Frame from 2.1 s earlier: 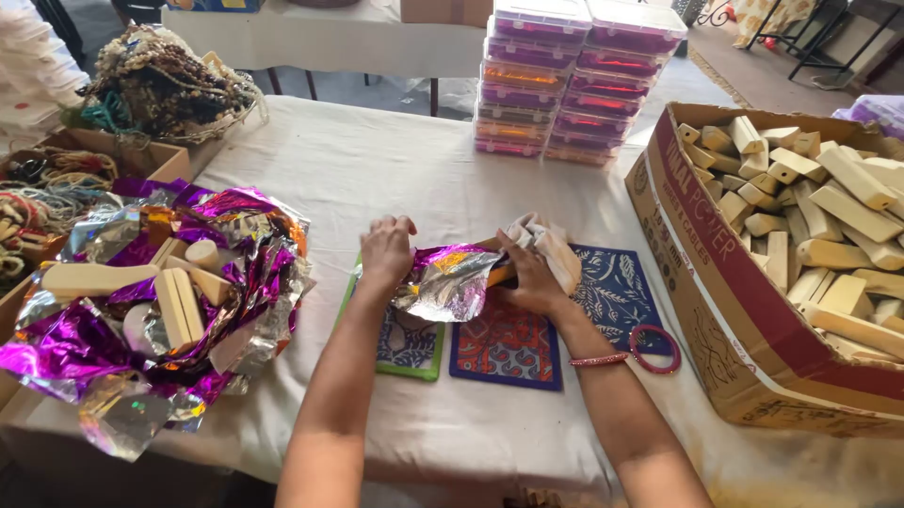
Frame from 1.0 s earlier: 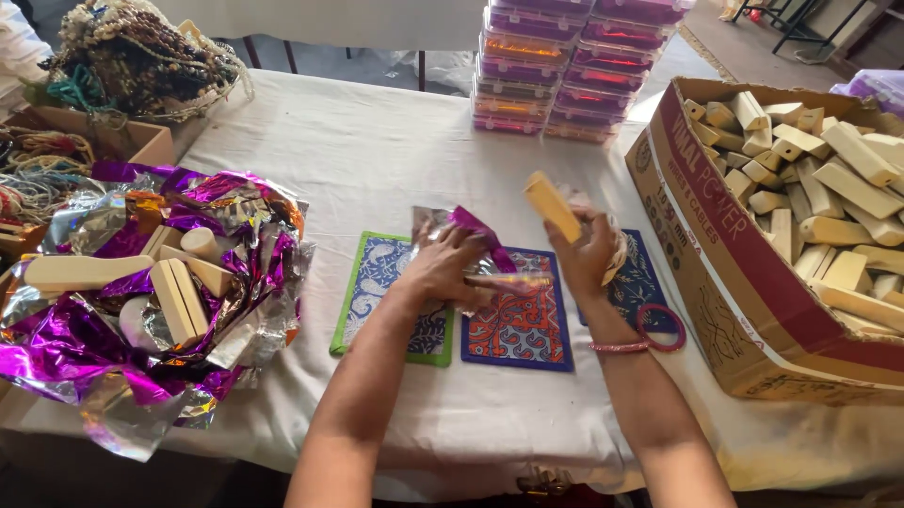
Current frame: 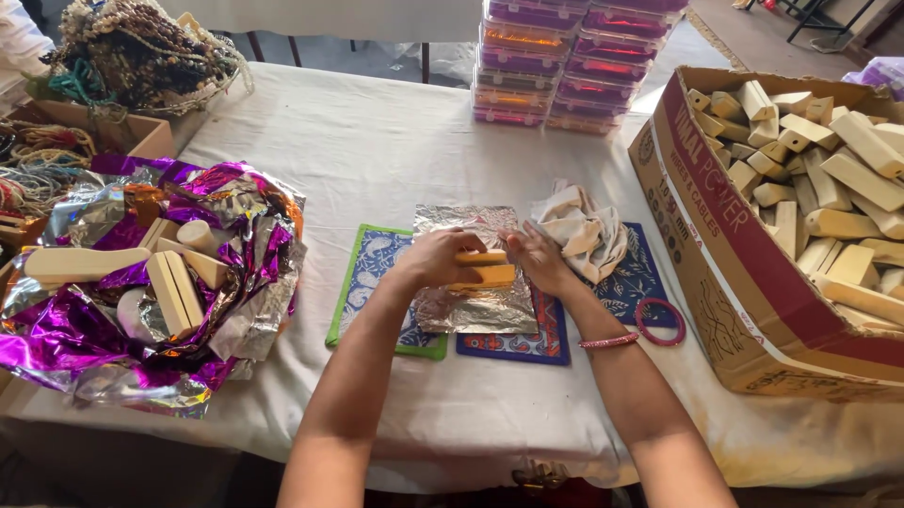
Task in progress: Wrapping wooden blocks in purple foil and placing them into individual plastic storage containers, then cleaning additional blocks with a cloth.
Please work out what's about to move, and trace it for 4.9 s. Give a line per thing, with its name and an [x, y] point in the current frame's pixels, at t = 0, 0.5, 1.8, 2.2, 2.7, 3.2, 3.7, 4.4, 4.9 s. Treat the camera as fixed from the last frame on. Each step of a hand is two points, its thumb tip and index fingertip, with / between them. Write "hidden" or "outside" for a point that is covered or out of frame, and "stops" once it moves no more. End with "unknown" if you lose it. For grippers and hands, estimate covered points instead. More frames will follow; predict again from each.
purple and silver foil sheet: [472, 271] [485, 262] [469, 246] [469, 252] [464, 253] [474, 246] [480, 271] [479, 272] [466, 269]
left hand: [478, 283]/[483, 251] [469, 286]/[484, 257] [471, 278]/[469, 262] [463, 259]/[470, 249] [453, 265]/[452, 233] [469, 294]/[470, 261] [461, 291]/[466, 272] [456, 287]/[466, 272] [450, 285]/[456, 274]
right hand: [509, 240]/[499, 230] [507, 253]/[505, 233] [502, 254]/[502, 246] [469, 274]/[478, 267] [468, 283]/[468, 259] [476, 286]/[476, 227] [493, 252]/[488, 232] [503, 259]/[501, 250] [474, 301]/[470, 278]

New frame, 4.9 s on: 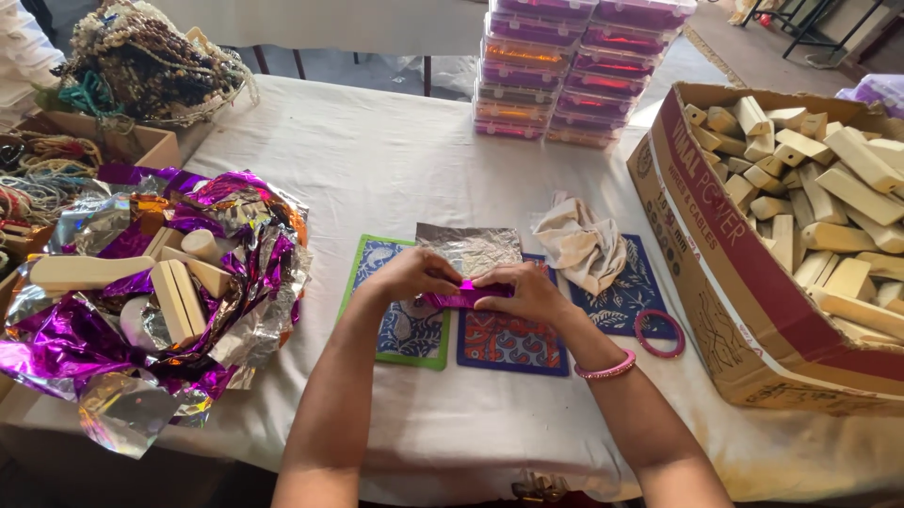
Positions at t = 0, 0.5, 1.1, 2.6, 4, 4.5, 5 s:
purple and silver foil sheet: [469, 277] [478, 268] [488, 275] [472, 256] [475, 259] [478, 267] [466, 258]
left hand: [453, 292]/[459, 281] [467, 313]/[471, 279] [465, 302]/[470, 276] [476, 277]/[463, 256] [464, 262]/[430, 209] [466, 259]/[453, 255] [448, 254]/[444, 249]
right hand: [477, 308]/[473, 285] [483, 293]/[478, 275] [517, 248]/[516, 238] [485, 270]/[476, 249] [492, 265]/[507, 244] [492, 262]/[499, 252] [480, 274]/[481, 247]

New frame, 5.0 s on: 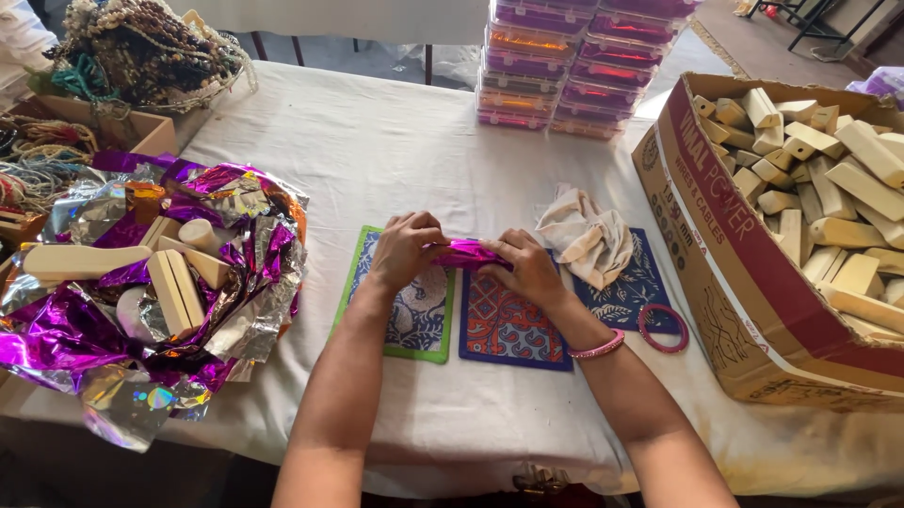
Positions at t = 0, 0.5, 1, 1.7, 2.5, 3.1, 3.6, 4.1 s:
left hand: [448, 250]/[444, 244] [469, 267]/[463, 242] [462, 261]/[462, 240] [470, 262]/[471, 231] [469, 258]/[468, 234] [459, 253]/[464, 233] [276, 272]/[241, 261] outside
right hand: [480, 270]/[481, 243] [488, 267]/[481, 242] [485, 265]/[485, 239] [494, 254]/[481, 239] [490, 259]/[486, 245] [490, 252]/[477, 229] stops

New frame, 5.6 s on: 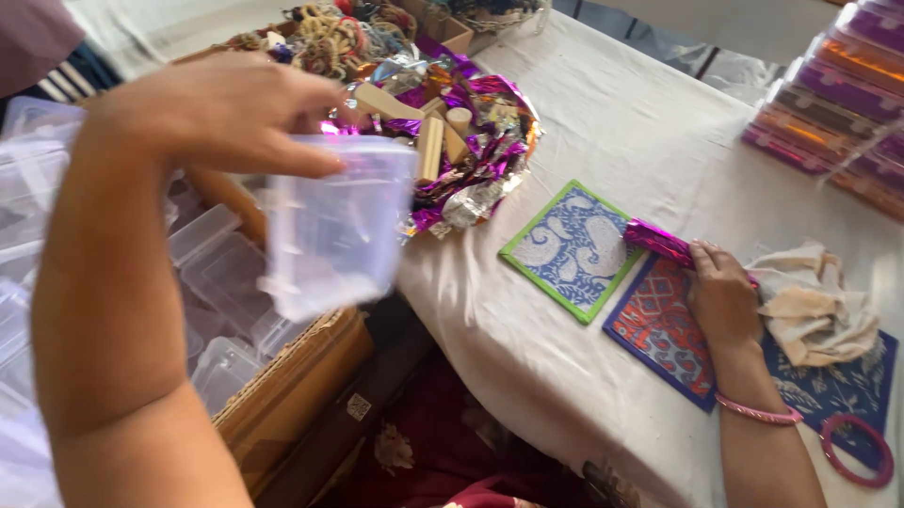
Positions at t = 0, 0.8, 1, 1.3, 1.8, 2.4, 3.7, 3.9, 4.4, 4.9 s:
purple and silver foil sheet: [672, 247] [831, 258] [825, 256] [834, 266] [829, 273] [810, 269] [687, 249] [697, 251] [700, 251] [692, 252]
clear plastic container: [339, 223] [674, 283] [681, 284] [687, 309] [685, 329] [708, 267] [631, 230] [632, 220] [634, 229] [634, 230]
left hand: [339, 174]/[351, 126] [667, 236]/[689, 197] [617, 300]/[683, 248] [627, 320]/[660, 269] [618, 353]/[712, 292] [662, 311]/[700, 221] [662, 261]/[629, 213] [635, 240]/[581, 171] [602, 246]/[603, 190] [612, 244]/[614, 183]
right hand: [694, 268]/[697, 243] [794, 282]/[843, 276] [788, 278]/[837, 270] [797, 282]/[844, 273] [802, 286]/[834, 274] [784, 281]/[809, 270] [689, 279]/[726, 257] [701, 281]/[734, 260] [699, 281]/[733, 260] [695, 282]/[727, 258]

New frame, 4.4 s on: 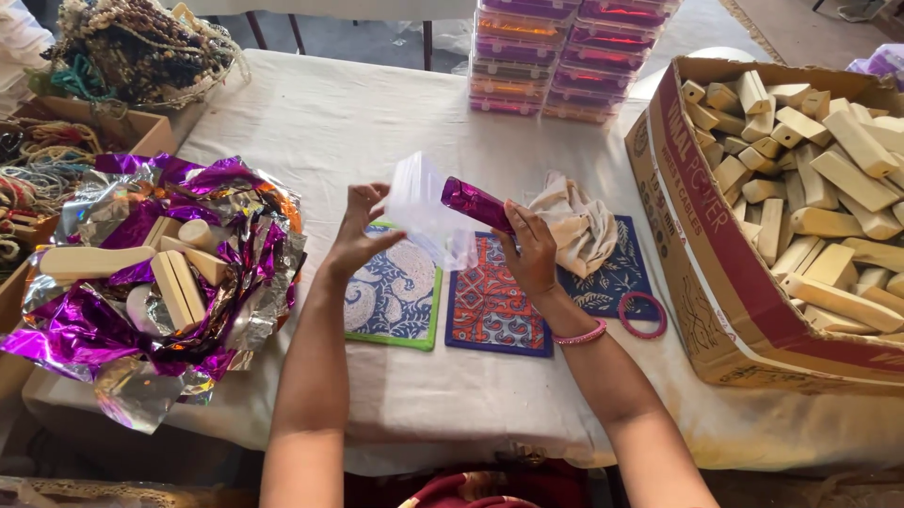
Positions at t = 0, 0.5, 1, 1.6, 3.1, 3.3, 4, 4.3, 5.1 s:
purple and silver foil sheet: [482, 206] [477, 210] [490, 200] [487, 229] [479, 222] stops
clear plastic container: [427, 213] [427, 213] [462, 244] [468, 238] [493, 218] [493, 218] [493, 215] [488, 226] [483, 219]
left hand: [409, 243]/[382, 193] [418, 235]/[386, 184] [434, 290]/[432, 205] [448, 262]/[423, 213] [469, 237]/[460, 216] [460, 231]/[462, 204] [467, 230]/[455, 213] [454, 224]/[455, 217] [444, 221]/[450, 214]
right hand: [496, 229]/[506, 201] [493, 231]/[501, 203] [502, 222]/[517, 195] [498, 256]/[485, 234] [493, 227]/[489, 208] [494, 226]/[488, 209] [484, 219]/[484, 212] [492, 216]/[505, 215] [481, 232]/[506, 206]

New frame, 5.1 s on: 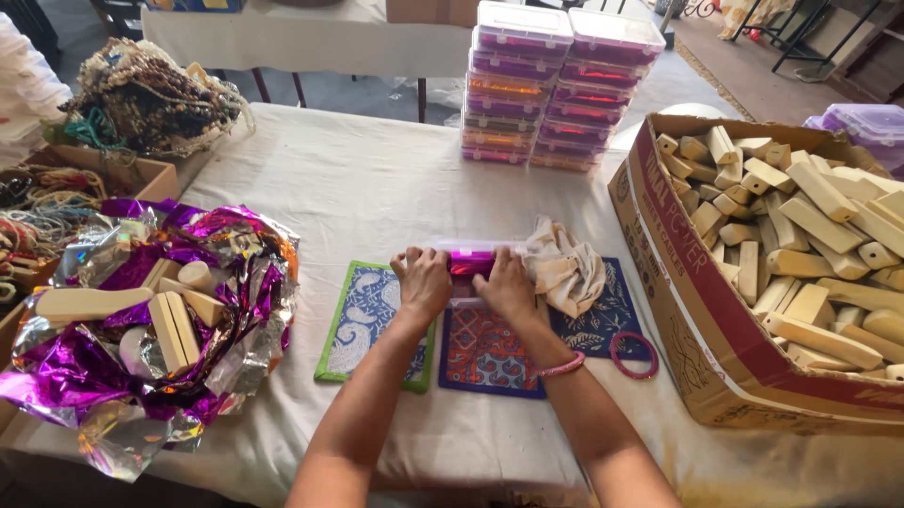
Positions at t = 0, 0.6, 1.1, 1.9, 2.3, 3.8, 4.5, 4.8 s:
purple and silver foil sheet: [470, 264] [473, 264] [490, 208] stops
clear plastic container: [477, 265] [482, 264] [484, 270] [488, 217] stops
pale wooden block: hidden hidden hidden hidden hidden [732, 249] [783, 250] [885, 194]
left hand: [439, 268]/[445, 261] [450, 264]/[448, 263] [434, 254]/[429, 244] [427, 249]/[431, 250] [428, 242]/[435, 251] [435, 245]/[435, 255] [440, 246]/[436, 256] [471, 268]/[470, 259]
right hand: [476, 278]/[499, 253] [478, 270]/[507, 249] [449, 303]/[467, 298] [499, 251]/[506, 237] [852, 235]/[883, 240] [768, 248]/[758, 230] [808, 270]/[821, 239] [809, 225]/[819, 218]

